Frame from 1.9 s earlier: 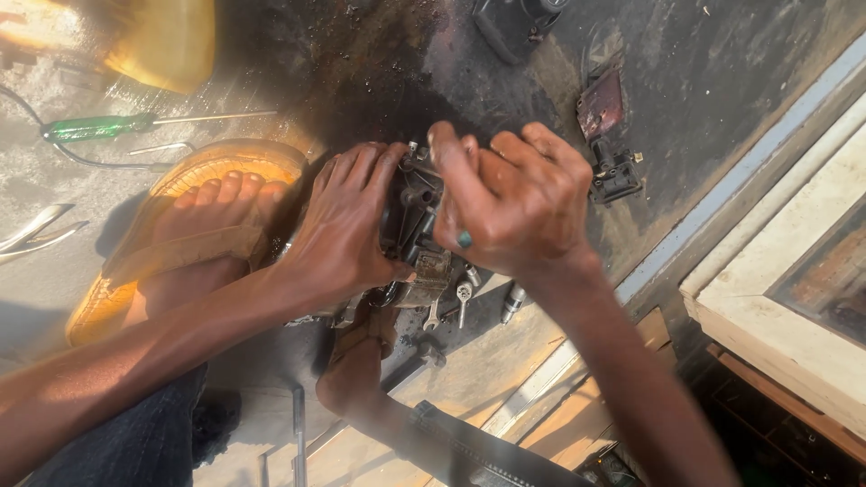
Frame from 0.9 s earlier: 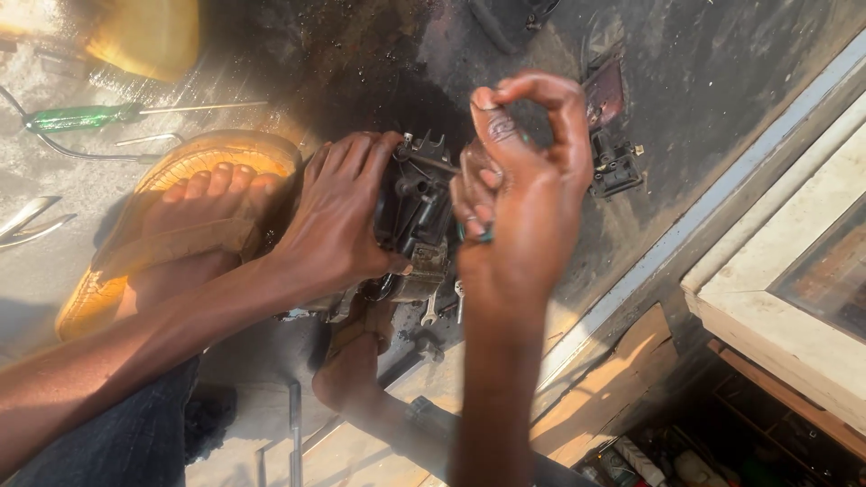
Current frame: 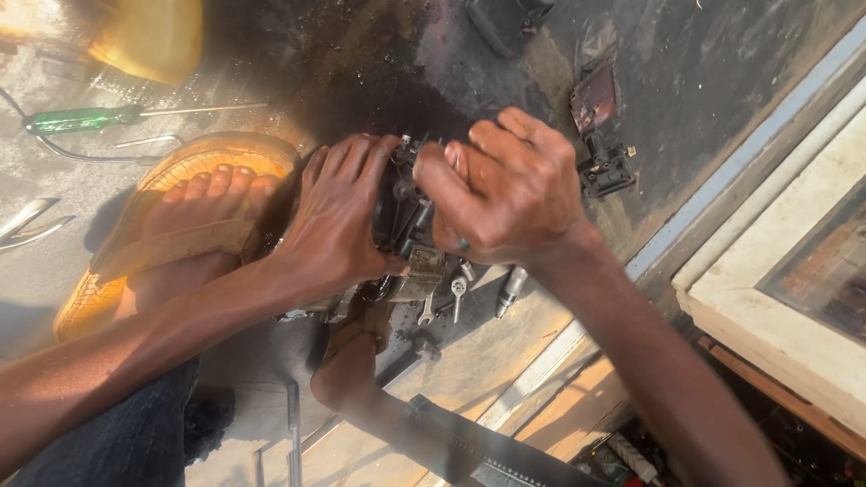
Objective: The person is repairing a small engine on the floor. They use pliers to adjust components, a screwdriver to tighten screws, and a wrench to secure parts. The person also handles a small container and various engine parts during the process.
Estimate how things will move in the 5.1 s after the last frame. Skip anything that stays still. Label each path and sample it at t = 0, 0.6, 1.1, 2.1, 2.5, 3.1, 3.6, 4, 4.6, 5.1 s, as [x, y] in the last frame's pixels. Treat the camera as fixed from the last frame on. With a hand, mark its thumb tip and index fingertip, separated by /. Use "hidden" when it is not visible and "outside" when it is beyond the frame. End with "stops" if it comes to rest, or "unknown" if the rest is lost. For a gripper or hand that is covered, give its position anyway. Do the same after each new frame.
teal T-handle wrench: [463, 243] [481, 212] [575, 250] [571, 227] [561, 237] [565, 221] [555, 226] [566, 223] [554, 232] [555, 229]
left hand: [397, 272]/[392, 137] [401, 272]/[409, 135] [404, 269]/[417, 145] stops
right hand: [457, 156]/[450, 162] [447, 183]/[456, 172] [537, 224]/[539, 215] [541, 166]/[524, 180] [591, 196]/[574, 221] [548, 213]/[551, 161] [548, 245]/[559, 191] [550, 232]/[524, 203] [552, 243]/[560, 199] [570, 234]/[569, 190]

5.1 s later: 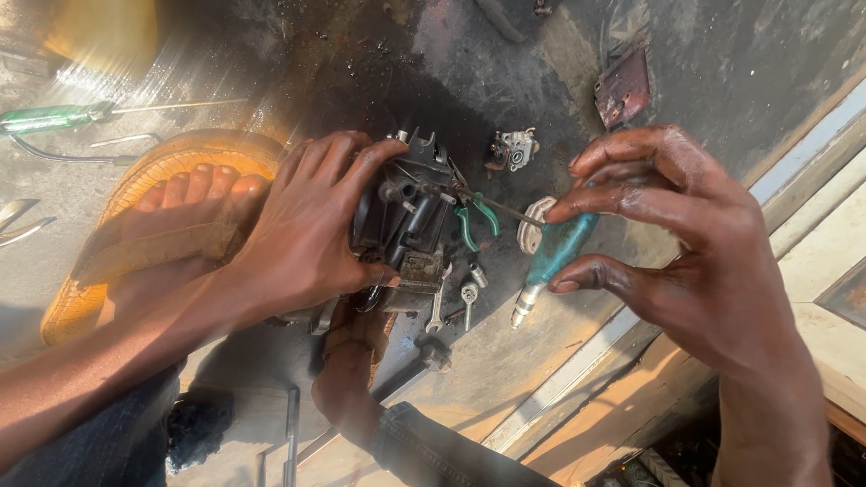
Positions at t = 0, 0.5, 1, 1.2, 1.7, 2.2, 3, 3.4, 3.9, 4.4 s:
teal T-handle wrench: [560, 243] [563, 243] [563, 239] [546, 249] [534, 236] [518, 227] [539, 241] [520, 242] [538, 253] [517, 234]
small engine block: [401, 230] [399, 230] [394, 236] [383, 226] [378, 190] [382, 207] [384, 254] [382, 259] stops
left hand: [390, 281]/[398, 143] [392, 284]/[398, 143] [380, 285]/[388, 145] [373, 275]/[379, 138] [359, 191]/[358, 139] [357, 225]/[368, 133] [382, 292]/[386, 146] [379, 290]/[387, 145] [375, 298]/[386, 162] [378, 294]/[389, 157]
right hand: [578, 250]/[578, 197] [565, 264]/[566, 206] [552, 264]/[526, 224] [540, 281]/[558, 222] [529, 261]/[508, 194] [507, 241]/[484, 199] [523, 307]/[494, 213] [504, 281]/[526, 211] [526, 301]/[504, 227] [490, 277]/[509, 195]

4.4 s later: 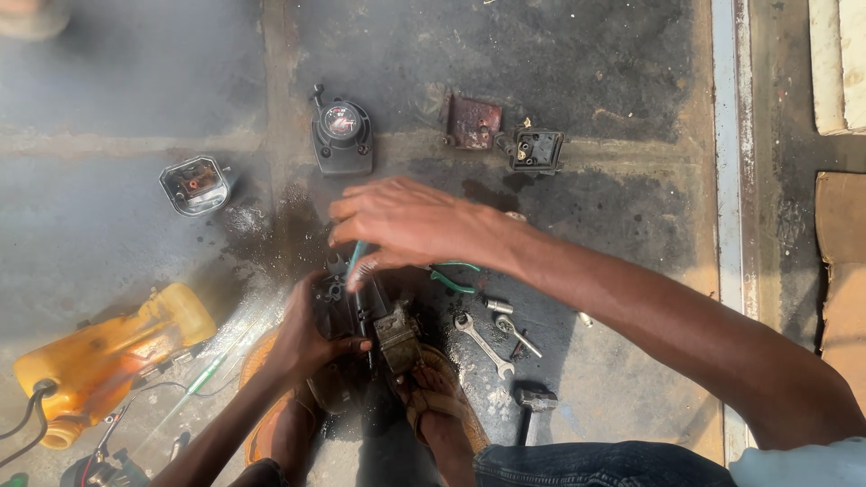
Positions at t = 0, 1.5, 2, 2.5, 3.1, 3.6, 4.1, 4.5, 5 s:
teal T-handle wrench: [357, 257] hidden hidden hidden hidden [358, 278] stops
right hand: [360, 288]/[334, 244] [385, 260]/[341, 271] [381, 248]/[376, 250] [368, 272]/[374, 265] [355, 258]/[332, 251] [356, 245]/[326, 230] [349, 268]/[336, 227] [353, 257]/[347, 219] [365, 283]/[325, 247]

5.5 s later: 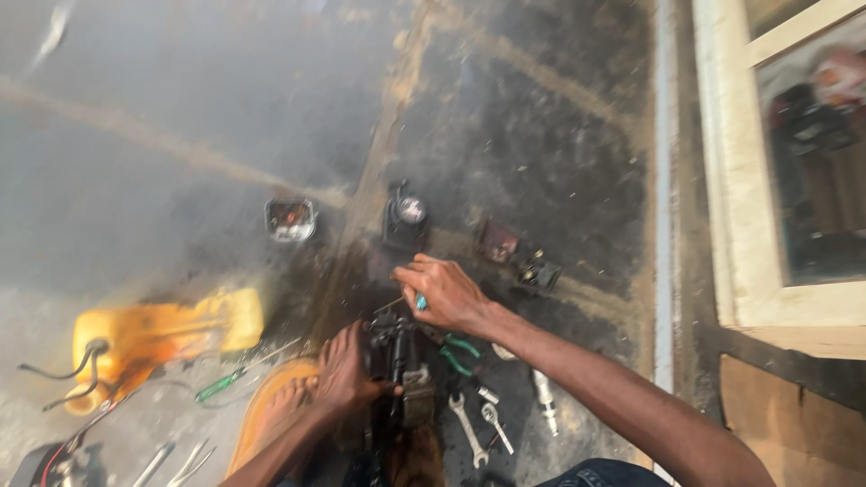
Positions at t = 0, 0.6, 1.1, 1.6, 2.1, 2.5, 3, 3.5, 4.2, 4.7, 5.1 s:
teal T-handle wrench: [419, 300] [410, 300] [379, 341] [368, 334] [348, 319] [338, 321] [377, 312] [418, 303] [483, 365] stops
small engine block: [395, 376] [391, 373] [393, 383] [387, 385] [388, 384] [388, 383] [358, 419] [384, 379] [376, 380] [375, 377] [393, 340]
left hand: [400, 394]/[354, 317] [399, 395]/[355, 318] [397, 391]/[356, 316] [395, 392]/[355, 320] [393, 380]/[367, 317] [398, 394]/[372, 333] [381, 381]/[356, 327] [392, 395]/[349, 318] [375, 374]/[339, 336] [377, 372]/[346, 332] [378, 368]/[365, 301]
right hand: [411, 288]/[399, 275] [399, 290]/[387, 283] [360, 312]/[359, 311] [368, 306]/[354, 292] [356, 317]/[361, 305] [346, 345]/[329, 355] [329, 292]/[329, 280] [415, 320]/[391, 312] [430, 395]/[434, 357] [409, 425]/[410, 360] [401, 401]/[427, 327]

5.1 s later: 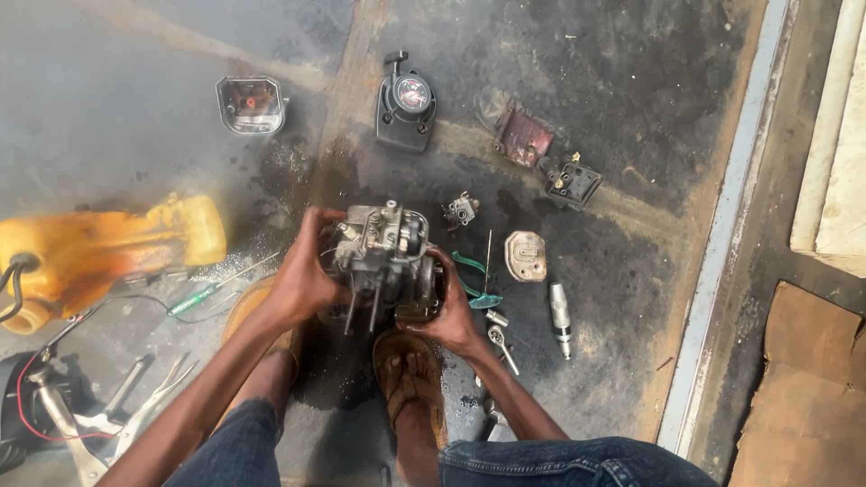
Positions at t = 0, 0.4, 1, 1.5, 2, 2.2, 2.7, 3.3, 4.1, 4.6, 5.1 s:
small engine block: [382, 264] [403, 294] [430, 326] [444, 325] [451, 322] [463, 308] [457, 310] [432, 285] [438, 293] stops
left hand: [359, 298]/[345, 216] [382, 331]/[374, 242] [377, 344]/[415, 267] [403, 318]/[460, 272] [395, 332]/[466, 270] [407, 319]/[473, 257] [412, 325]/[484, 275] [380, 289]/[429, 238] [251, 124]/[247, 133] [257, 121]/[243, 132] [251, 109]/[241, 127]
right hand: [394, 330]/[426, 247] [403, 343]/[443, 271] [434, 371]/[480, 295] [440, 374]/[485, 312] [446, 378]/[488, 300] [459, 362]/[502, 292] [444, 354]/[496, 297] [430, 346]/[479, 294] [501, 321]/[489, 306] [471, 338]/[494, 303] [468, 348]/[503, 303]

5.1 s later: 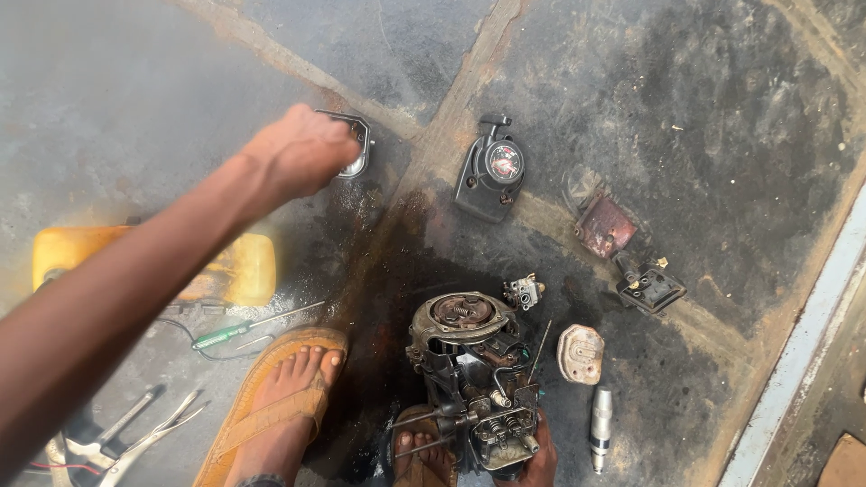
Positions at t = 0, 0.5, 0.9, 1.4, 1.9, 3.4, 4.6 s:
octagonal metal cover container: [344, 143] [338, 145] [376, 173] hidden outside outside outside
bunch of small bolts and parts: [333, 145] [333, 145] [376, 165] hidden hidden outside outside
left hand: [327, 149]/[312, 167] [327, 196]/[335, 90] [370, 229]/[382, 120] unknown
right hand: [494, 449]/[545, 409] [495, 443]/[534, 401] [553, 427]/[563, 391] unknown

